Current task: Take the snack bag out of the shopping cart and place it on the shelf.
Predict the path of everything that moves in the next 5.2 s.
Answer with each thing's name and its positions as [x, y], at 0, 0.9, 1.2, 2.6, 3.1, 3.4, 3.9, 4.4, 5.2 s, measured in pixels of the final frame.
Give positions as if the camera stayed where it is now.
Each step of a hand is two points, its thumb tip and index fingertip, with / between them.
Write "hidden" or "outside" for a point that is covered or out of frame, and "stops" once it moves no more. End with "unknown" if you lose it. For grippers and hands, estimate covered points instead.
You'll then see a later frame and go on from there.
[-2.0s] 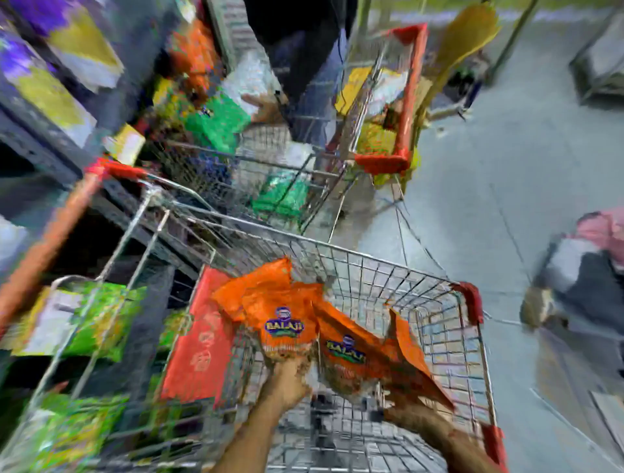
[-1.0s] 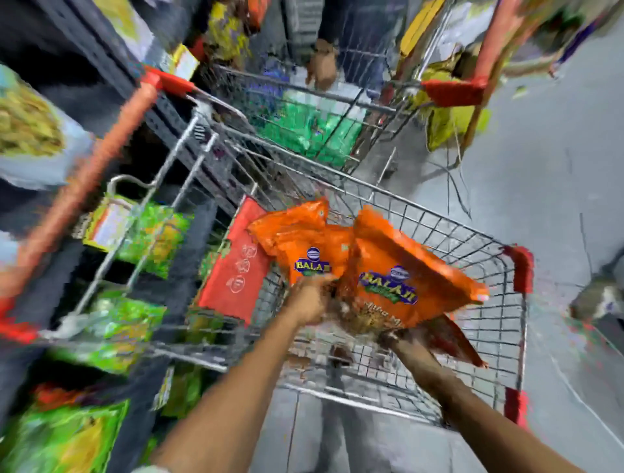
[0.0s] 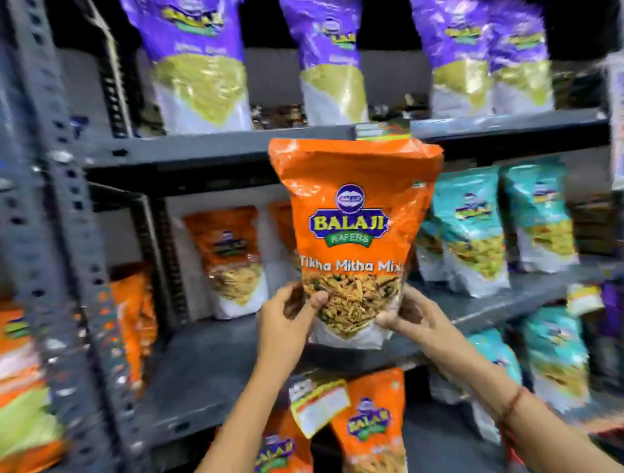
orange Balaji snack bag: [351, 240] [209, 275] [204, 276] hidden hidden hidden hidden hidden [201, 278]
orange Balaji snack bag: hidden hidden hidden hidden hidden hidden outside outside [386, 249]
left hand: [325, 292]/[322, 288] [197, 301]/[186, 305] [197, 301]/[185, 307] outside outside unknown
right hand: [376, 321]/[373, 293] [237, 312]/[229, 298] [232, 309]/[225, 299] outside unknown

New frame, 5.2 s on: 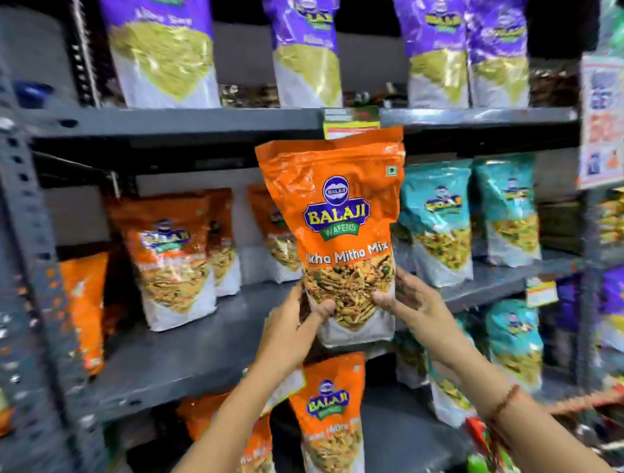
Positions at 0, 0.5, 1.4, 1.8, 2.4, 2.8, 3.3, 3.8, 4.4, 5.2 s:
orange Balaji snack bag: [341, 235] [314, 229] [310, 236] stops
orange Balaji snack bag: outside outside outside outside outside outside outside outside [401, 258] [254, 253]
left hand: [332, 301]/[324, 278] [309, 264]/[301, 257] [309, 267]/[297, 260] [357, 250]/[344, 237] outside outside outside outside [356, 348]/[337, 308] [245, 295]/[234, 282]
right hand: [374, 301]/[373, 273] [335, 260]/[333, 248] [330, 264]/[332, 249] [384, 227]/[392, 220] outside outside outside outside [401, 375]/[399, 327] [278, 301]/[274, 277]

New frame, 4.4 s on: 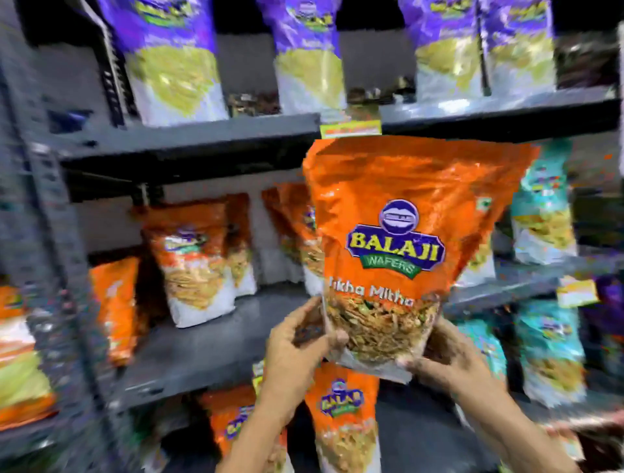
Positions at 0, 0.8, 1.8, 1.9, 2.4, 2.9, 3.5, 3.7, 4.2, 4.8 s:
orange Balaji snack bag: [395, 256] [263, 256] stops
orange Balaji snack bag: outside outside outside outside outside outside outside outside [482, 232] [389, 237]
left hand: [349, 346]/[331, 306] [252, 294]/[244, 281] [437, 301]/[422, 279] [500, 332]/[482, 305] outside outside outside outside [455, 290]/[435, 264] [385, 260]/[378, 252]
right hand: [395, 374]/[396, 326] [284, 299]/[282, 276] [463, 281]/[472, 259] [531, 304]/[540, 280] outside outside outside outside [504, 315]/[507, 285] [416, 268]/[421, 267]

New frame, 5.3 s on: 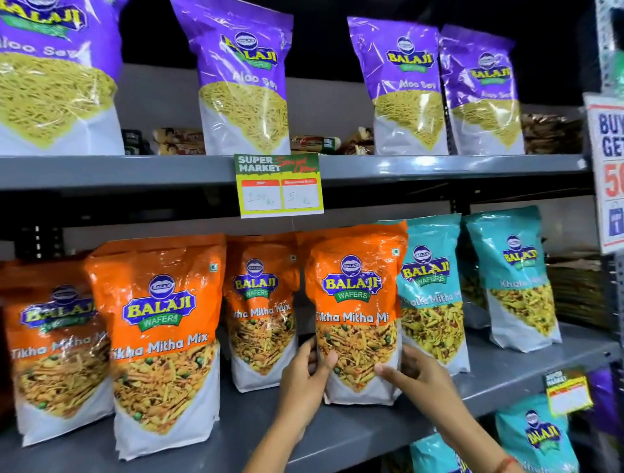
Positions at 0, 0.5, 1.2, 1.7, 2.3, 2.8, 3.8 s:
orange Balaji snack bag: [57, 347] [57, 347] [50, 341] [40, 343] [36, 342] outside outside
orange Balaji snack bag: [162, 343] [162, 343] [162, 343] [162, 343] [162, 343] [162, 343] [117, 334]
orange Balaji snack bag: [355, 312] [375, 308] stops
left hand: [339, 356]/[330, 337] [168, 337]/[160, 308] outside/[10, 396] [7, 389]/[29, 386] [39, 383]/[60, 379] [47, 376]/[50, 365] [45, 456]/[51, 409]
right hand: [375, 369]/[379, 355] [266, 331]/[294, 286] [60, 402]/[72, 392] [12, 416]/[83, 376] [51, 397]/[75, 384] [23, 404]/[63, 346] outside/[126, 396]

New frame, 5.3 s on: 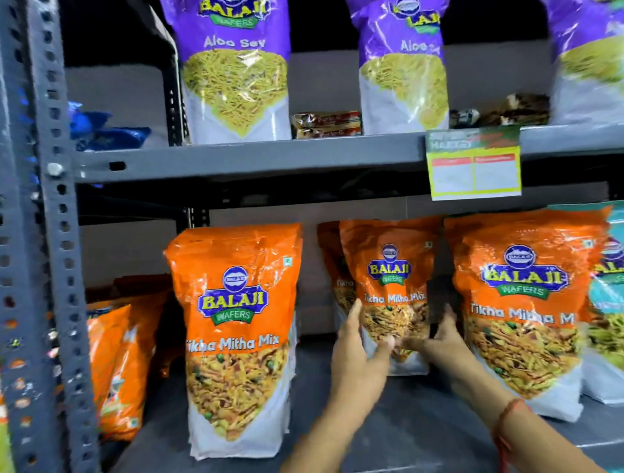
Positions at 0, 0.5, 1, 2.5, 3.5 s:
orange Balaji snack bag: [392, 294] [392, 295] [373, 297] [387, 299] hidden
orange Balaji snack bag: [525, 310] [525, 310] [525, 310] [479, 303] [383, 315]
left hand: [393, 338]/[366, 295] [403, 339]/[372, 318] [382, 340]/[354, 321] [506, 375]/[474, 350] [435, 397]/[397, 380]
right hand: [397, 347]/[434, 302] [394, 365]/[413, 321] [377, 366]/[393, 322] [539, 388]/[540, 356] [435, 400]/[427, 356]

